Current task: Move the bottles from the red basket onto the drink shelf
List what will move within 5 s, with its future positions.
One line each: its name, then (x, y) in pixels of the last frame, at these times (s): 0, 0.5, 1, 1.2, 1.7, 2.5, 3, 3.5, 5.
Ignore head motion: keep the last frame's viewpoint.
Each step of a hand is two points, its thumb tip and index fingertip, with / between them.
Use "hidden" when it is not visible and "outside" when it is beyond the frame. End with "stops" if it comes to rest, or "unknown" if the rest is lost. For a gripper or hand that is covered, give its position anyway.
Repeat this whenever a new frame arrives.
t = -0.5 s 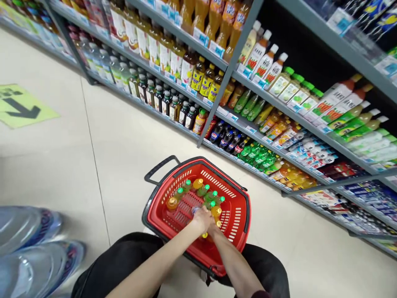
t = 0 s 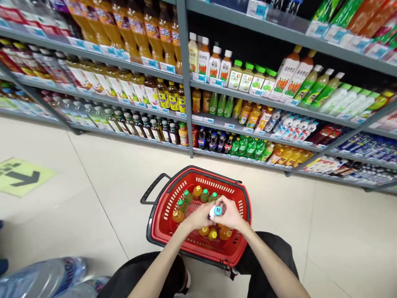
white drink bottle with blue cap: (216, 214) (206, 200) (219, 199) (219, 200) (220, 199) (221, 198) (222, 202) (224, 202) (222, 210)
left hand: (213, 222)/(218, 210) (221, 197)/(213, 185) (215, 187)/(221, 184) (216, 189)/(221, 181) (214, 191)/(219, 182) (215, 191)/(218, 181) (220, 197)/(219, 183) (215, 190)/(220, 182) (216, 190)/(222, 189)
right hand: (215, 218)/(215, 207) (206, 220)/(215, 187) (217, 212)/(220, 197) (222, 207)/(218, 198) (220, 208)/(216, 199) (223, 202)/(216, 200) (213, 211)/(219, 199) (222, 198)/(217, 198) (222, 197)/(214, 201)

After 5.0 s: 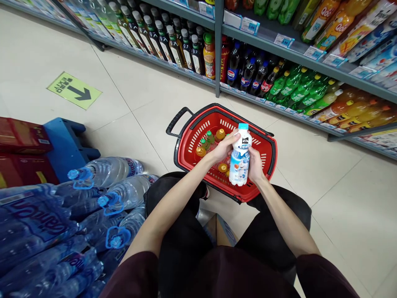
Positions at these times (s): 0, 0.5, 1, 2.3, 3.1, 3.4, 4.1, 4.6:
white drink bottle with blue cap: (240, 156) (240, 156) (240, 156) (240, 153) (237, 159) (237, 159) (245, 148) (264, 137)
left hand: (242, 133)/(249, 135) (242, 134)/(249, 135) (243, 133)/(248, 135) (248, 142)/(249, 136) (240, 135)/(251, 138) (240, 135)/(251, 138) (243, 142)/(248, 130) (253, 153)/(247, 137)
right hand: (248, 144)/(236, 146) (247, 145)/(236, 146) (247, 145)/(237, 145) (237, 152)/(241, 143) (249, 145)/(230, 150) (249, 145)/(231, 149) (247, 146)/(253, 134) (274, 132)/(285, 125)

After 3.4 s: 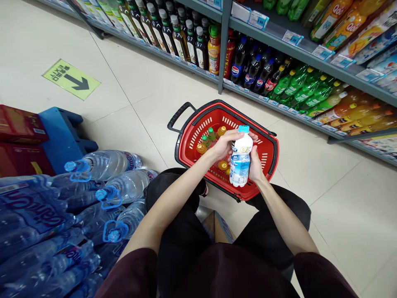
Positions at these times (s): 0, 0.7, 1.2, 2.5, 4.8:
white drink bottle with blue cap: (241, 157) (251, 145) (272, 136) (269, 137) (389, 36)
left hand: (246, 133)/(256, 137) (248, 140)/(253, 128) (257, 152)/(252, 135) (252, 149)/(255, 134) (232, 165)/(239, 165)
right hand: (254, 144)/(235, 147) (252, 145)/(258, 132) (280, 131)/(291, 125) (285, 126)/(283, 132) (364, 52)/outside

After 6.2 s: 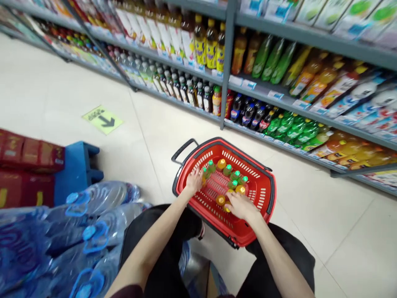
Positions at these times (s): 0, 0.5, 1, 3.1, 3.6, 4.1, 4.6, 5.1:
green apple drink bottle with green cap: (205, 174) (205, 174) (209, 177) (258, 187) (254, 180) (248, 181) (246, 182) (242, 184)
left hand: (202, 181)/(204, 170) (199, 178)/(205, 171) (210, 182)/(214, 180) unknown
right hand: (227, 205)/(226, 197) (227, 202)/(227, 192) (227, 201)/(228, 191) (239, 196)/(248, 182) (241, 186)/(255, 174) (239, 185)/(252, 172) (237, 190)/(250, 172) (236, 191)/(245, 173)

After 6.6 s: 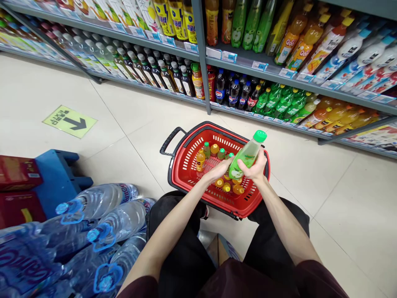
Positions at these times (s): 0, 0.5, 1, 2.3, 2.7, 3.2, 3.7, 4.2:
green apple drink bottle with green cap: (246, 156) (259, 150) (263, 153) (262, 154) (263, 154) (263, 151) (240, 149) (252, 95)
left hand: (236, 156)/(241, 164) (246, 175)/(248, 157) (244, 173)/(251, 171) (246, 172)/(248, 155) (246, 171)/(248, 155) (247, 169)/(248, 154) (231, 166)/(237, 147) (221, 151)/(224, 144)
right hand: (238, 160)/(249, 149) (259, 146)/(267, 144) (283, 136)/(272, 136) (282, 136)/(272, 139) (283, 135)/(272, 138) (281, 132)/(270, 136) (251, 143)/(254, 144) (263, 99)/(275, 95)

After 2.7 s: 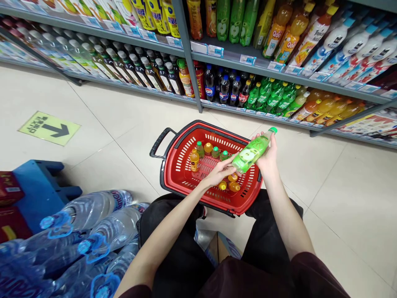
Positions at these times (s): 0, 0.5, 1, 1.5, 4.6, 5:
green apple drink bottle with green cap: (252, 151) (252, 149) (230, 148) (237, 91) (234, 15) (230, 12)
left hand: (238, 170)/(240, 153) (239, 168)/(240, 152) (224, 165)/(229, 146) (212, 151)/(216, 143) (210, 174)/(214, 169) (199, 164)/(202, 166)
right hand: (273, 131)/(263, 134) (271, 128)/(261, 132) (242, 141)/(245, 141) (250, 95)/(263, 89) (236, 50)/(238, 44) (235, 130)/(235, 128)

